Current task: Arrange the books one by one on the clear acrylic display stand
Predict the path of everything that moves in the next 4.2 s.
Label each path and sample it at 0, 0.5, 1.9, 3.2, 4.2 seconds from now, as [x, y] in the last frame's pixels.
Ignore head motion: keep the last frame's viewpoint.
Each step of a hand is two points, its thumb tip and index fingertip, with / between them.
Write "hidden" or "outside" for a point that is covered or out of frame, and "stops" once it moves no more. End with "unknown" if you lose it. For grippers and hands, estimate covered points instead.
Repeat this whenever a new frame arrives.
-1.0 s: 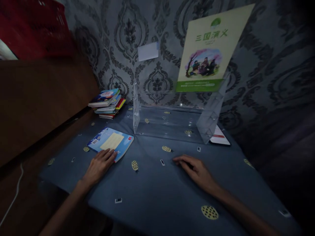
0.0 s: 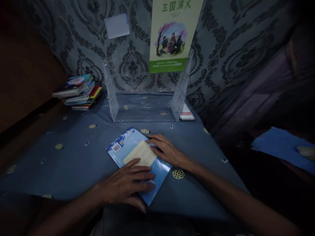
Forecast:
blue fairy tale book: [139, 161] [142, 164] [145, 155] [146, 155] [145, 151]
left hand: [146, 210]/[153, 188] [135, 143]/[137, 131] [129, 140]/[133, 137] [129, 140]/[133, 135] [151, 182]/[158, 175]
right hand: [151, 147]/[145, 142] [150, 148]/[143, 142] [133, 140]/[124, 131] [151, 137]/[148, 128] [158, 151]/[153, 142]

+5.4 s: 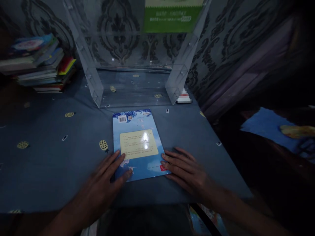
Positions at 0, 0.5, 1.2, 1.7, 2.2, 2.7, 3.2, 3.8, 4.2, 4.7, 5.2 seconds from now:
blue fairy tale book: [138, 144] [140, 159] [144, 173] [145, 129] [141, 105] [140, 140] [140, 141] [141, 143] [140, 143] [139, 143] [139, 141]
left hand: [116, 179]/[130, 170] [122, 203]/[132, 187] [120, 219]/[129, 191] [114, 127]/[122, 125] [117, 113]/[116, 111] [128, 136]/[119, 129] [123, 122]/[123, 118] [123, 123]/[124, 118] [124, 123]/[125, 117] [135, 116]/[139, 111] [143, 122]/[148, 118]
right hand: [167, 172]/[158, 164] [169, 200]/[163, 187] [186, 206]/[175, 198] [156, 132]/[151, 128] [156, 129]/[156, 130] [154, 146]/[155, 141] [158, 136]/[161, 136] [135, 122]/[128, 114] [153, 113]/[145, 108] [156, 109]/[148, 104] [156, 112]/[147, 107]

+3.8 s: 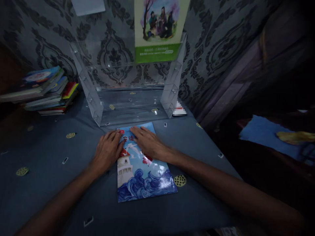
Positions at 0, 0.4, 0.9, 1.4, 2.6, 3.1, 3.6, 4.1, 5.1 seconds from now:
left hand: [123, 140]/[124, 136] [124, 141]/[124, 135] [134, 133]/[138, 128] [143, 139]/[147, 134] [126, 189]/[129, 162] [131, 199]/[131, 161] [140, 197]/[143, 174] [149, 192]/[153, 179] [152, 193]/[153, 179]
right hand: [135, 139]/[128, 131] [152, 129]/[144, 124] [154, 125]/[146, 120] [154, 127]/[146, 123] [111, 207]/[103, 183] [150, 194]/[144, 168] [154, 162]/[143, 153] [157, 158]/[147, 153] [165, 143]/[156, 141]

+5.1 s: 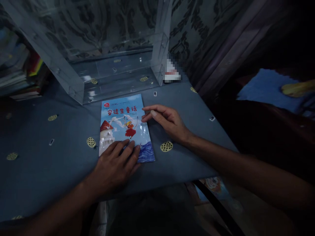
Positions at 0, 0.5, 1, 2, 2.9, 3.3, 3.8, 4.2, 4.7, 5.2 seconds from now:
blue fairy tale book: [125, 128] [124, 129] [126, 130] [127, 133] [116, 140] [116, 140] [117, 139] [115, 141] stops
left hand: [138, 160]/[139, 148] [140, 161]/[139, 148] [121, 107]/[125, 103] [119, 105]/[126, 101] [143, 121]/[136, 114] [139, 115]/[135, 115] [145, 119]/[136, 114] [116, 107]/[117, 103] [112, 105]/[108, 108] [122, 111]/[134, 104]
right hand: [149, 111]/[141, 110] [138, 108]/[130, 100] [137, 106]/[132, 98] [141, 103]/[135, 96] [144, 97]/[136, 95] [145, 95]/[138, 93] [144, 99]/[137, 99] [144, 101]/[137, 100] [143, 104]/[135, 100] [145, 99]/[137, 95]

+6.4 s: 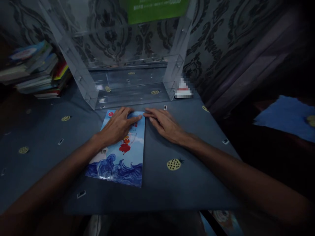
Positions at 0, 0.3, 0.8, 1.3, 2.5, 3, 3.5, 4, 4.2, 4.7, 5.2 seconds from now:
blue fairy tale book: [121, 144] [120, 144] [120, 141] [122, 140] [126, 133] [125, 131] [121, 134] [122, 135] [122, 135] [121, 135] [125, 134]
left hand: [129, 122]/[141, 118] [133, 164]/[143, 153] [139, 176]/[145, 155] [143, 176]/[147, 153] [138, 134]/[147, 129] [135, 164]/[149, 163] [136, 167]/[142, 161] [116, 169]/[130, 166] [105, 170]/[117, 166] [105, 168]/[115, 167] [112, 132]/[118, 129]
right hand: [150, 118]/[142, 110] [147, 122]/[141, 113] [134, 119]/[129, 114] [125, 120]/[117, 116] [142, 107]/[137, 105] [141, 114]/[135, 110] [153, 170]/[142, 163] [154, 172]/[143, 167] [154, 173]/[143, 167] [152, 170]/[143, 169] [139, 118]/[134, 113]

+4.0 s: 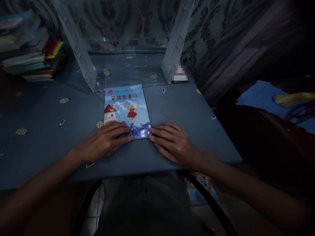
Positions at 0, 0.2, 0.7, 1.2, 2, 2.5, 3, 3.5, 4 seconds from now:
blue fairy tale book: [127, 111] [127, 112] [126, 111] [127, 114] [129, 116] [129, 114] [133, 123] stops
left hand: [123, 141]/[135, 138] [112, 143]/[123, 139] [113, 140]/[122, 139] [116, 110]/[121, 108] [113, 94]/[115, 92] [111, 95]/[113, 91] [112, 96]/[112, 93] [112, 96]/[113, 95] [112, 96]/[115, 94]
right hand: [156, 143]/[146, 139] [156, 143]/[147, 139] [155, 140]/[147, 139] [140, 100]/[135, 95] [140, 93]/[137, 89] [142, 92]/[138, 89] stops

